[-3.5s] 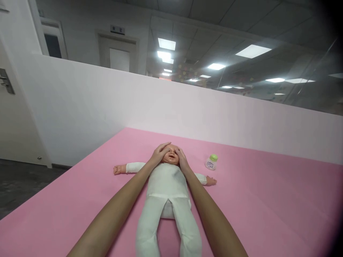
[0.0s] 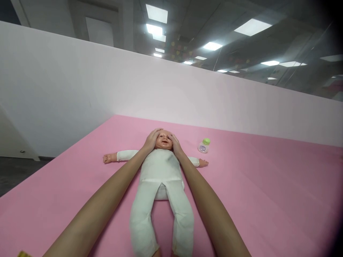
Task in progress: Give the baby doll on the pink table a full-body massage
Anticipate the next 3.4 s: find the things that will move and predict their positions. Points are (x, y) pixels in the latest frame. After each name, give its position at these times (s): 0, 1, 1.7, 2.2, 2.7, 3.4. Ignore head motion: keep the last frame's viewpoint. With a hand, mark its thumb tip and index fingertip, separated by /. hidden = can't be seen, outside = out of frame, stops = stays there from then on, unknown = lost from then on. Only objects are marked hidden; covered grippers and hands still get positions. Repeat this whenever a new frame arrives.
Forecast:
right hand: (168, 134)/(166, 134) (173, 126)/(169, 129) (176, 131)/(168, 133) (170, 132)/(167, 131) stops

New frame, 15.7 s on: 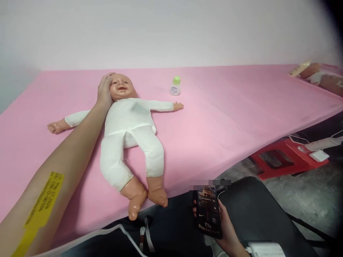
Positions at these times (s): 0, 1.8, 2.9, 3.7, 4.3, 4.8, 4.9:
black smartphone: (208, 211) (203, 212) (202, 212) stops
right hand: (216, 198)/(199, 203) (209, 203)/(203, 199) (202, 217)/(210, 194) (198, 215)/(210, 193) (198, 216)/(209, 193) (206, 216)/(209, 195) (206, 216)/(209, 195)

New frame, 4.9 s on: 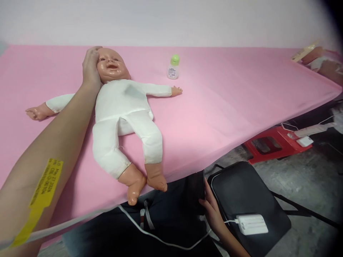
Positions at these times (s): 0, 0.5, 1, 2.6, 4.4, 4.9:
black smartphone: (196, 193) (196, 191) (196, 192) (196, 192) (199, 205) (194, 197)
right hand: (201, 197)/(204, 178) (198, 201)/(207, 177) (196, 207)/(208, 179) (197, 205)/(206, 178) (203, 183)/(194, 186) (205, 196)/(199, 186)

